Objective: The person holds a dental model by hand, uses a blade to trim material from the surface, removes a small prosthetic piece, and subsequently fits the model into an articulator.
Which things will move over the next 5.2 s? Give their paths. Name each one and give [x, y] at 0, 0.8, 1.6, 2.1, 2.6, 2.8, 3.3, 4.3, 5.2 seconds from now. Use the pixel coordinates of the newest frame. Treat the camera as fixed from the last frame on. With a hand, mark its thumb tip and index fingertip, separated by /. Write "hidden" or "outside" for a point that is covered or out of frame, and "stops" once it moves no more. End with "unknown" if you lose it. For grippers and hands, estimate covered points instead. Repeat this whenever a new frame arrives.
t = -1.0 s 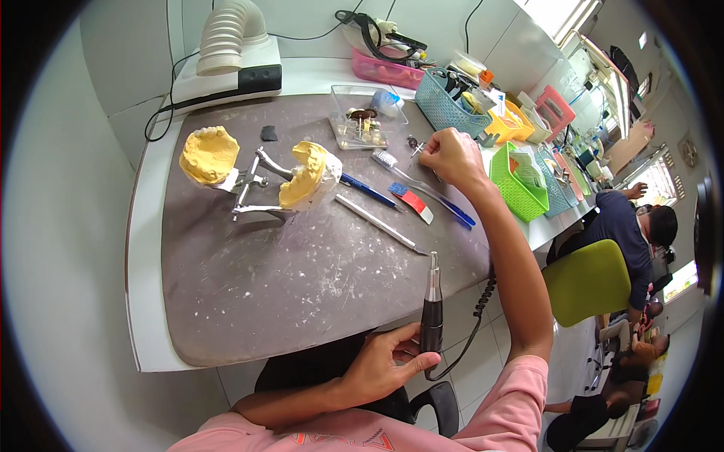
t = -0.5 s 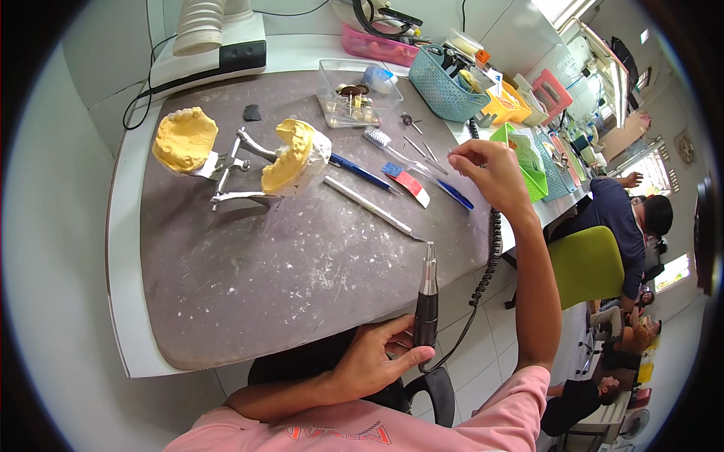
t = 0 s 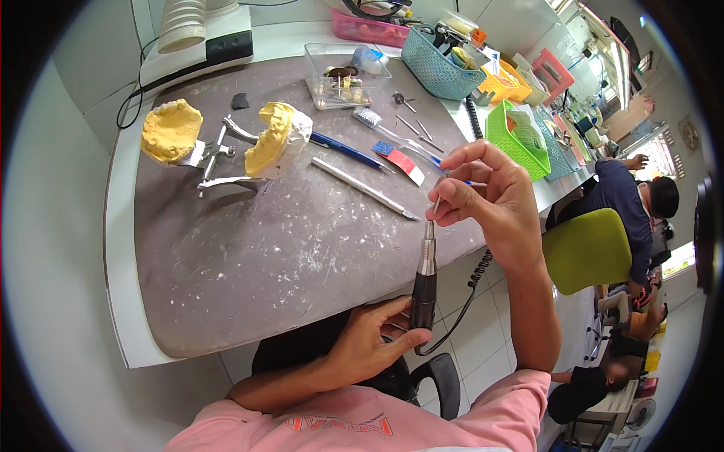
black and silver rotary handpiece: [424, 290] [426, 290] [428, 292] [424, 291] [423, 290] [423, 290] [423, 289] [425, 287] [443, 358]
thin metal dental bur: [438, 200] [432, 207] [449, 165] [456, 146] stops
thin metal dental bur: [432, 145] [432, 145] [429, 146] [426, 200] [430, 200] [434, 198] [433, 206] [423, 209] hidden
right hand: [442, 181]/[441, 166] [433, 199]/[430, 192] [440, 139]/[439, 135] [429, 194]/[423, 176] [429, 194]/[424, 176] [433, 187]/[429, 170] [435, 193]/[430, 179] [445, 217]/[448, 218] [486, 444]/[406, 411]

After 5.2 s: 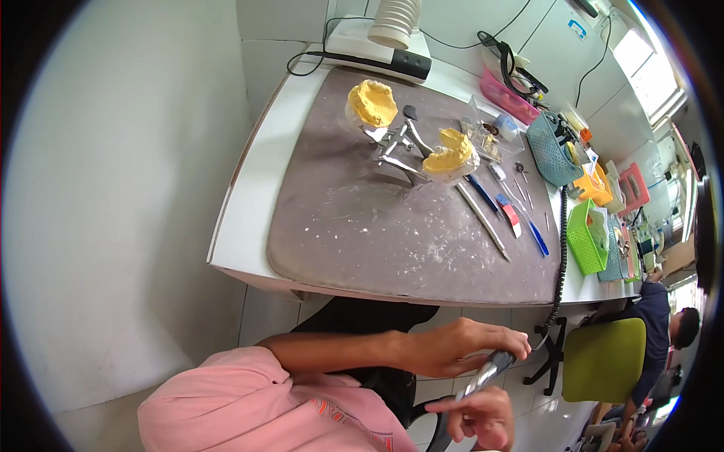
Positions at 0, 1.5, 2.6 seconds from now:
black and silver rotary handpiece: [489, 371] [568, 275] [539, 240]
left hand: [491, 365]/[520, 349] [363, 82]/[358, 71] [315, 68]/[316, 66]
right hand: [514, 436]/[442, 407] [548, 230]/[549, 229] [530, 206]/[532, 209]

